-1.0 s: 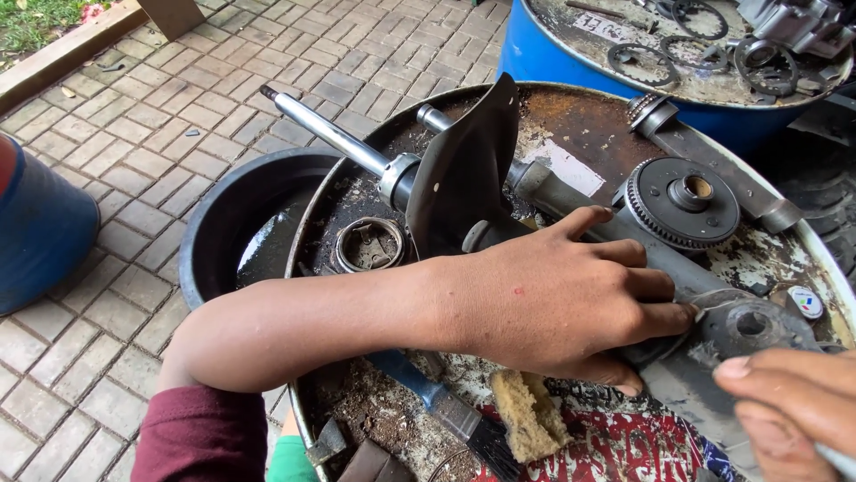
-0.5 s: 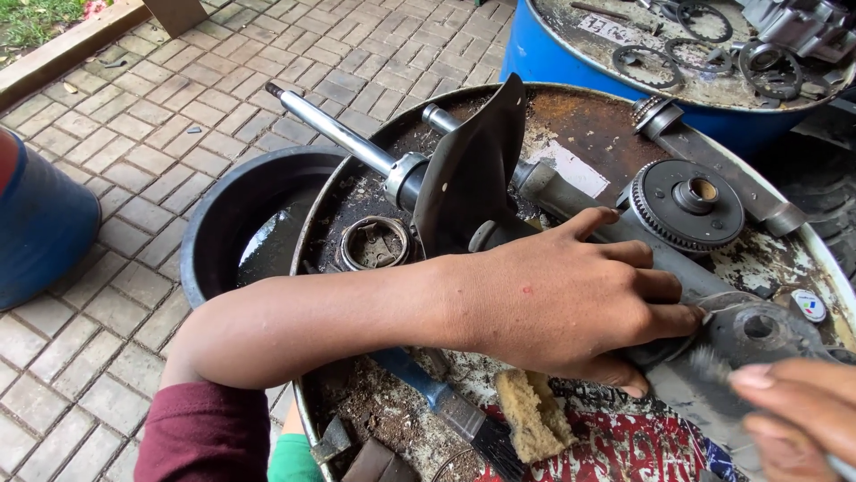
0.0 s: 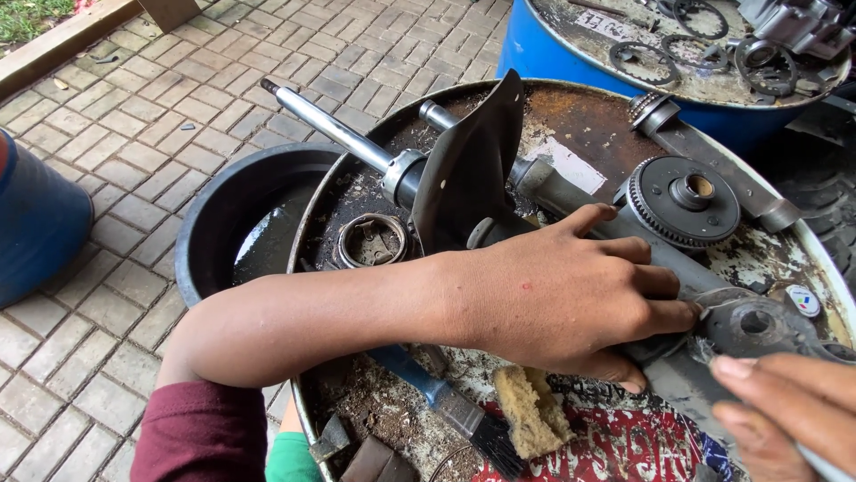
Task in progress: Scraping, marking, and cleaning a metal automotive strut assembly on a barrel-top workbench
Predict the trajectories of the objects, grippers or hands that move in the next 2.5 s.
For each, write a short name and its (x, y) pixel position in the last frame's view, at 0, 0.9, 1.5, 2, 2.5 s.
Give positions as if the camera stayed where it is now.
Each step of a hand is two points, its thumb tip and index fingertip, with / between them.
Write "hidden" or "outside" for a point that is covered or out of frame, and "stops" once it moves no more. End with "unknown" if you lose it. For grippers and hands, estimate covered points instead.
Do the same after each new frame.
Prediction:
small wire brush with pale handle: (712, 359) (742, 360) (707, 411) (699, 395) hidden
right hand: (720, 412)/(691, 413) (749, 417)/(745, 382) (749, 452)/(729, 401) (730, 446)/(712, 387) unknown

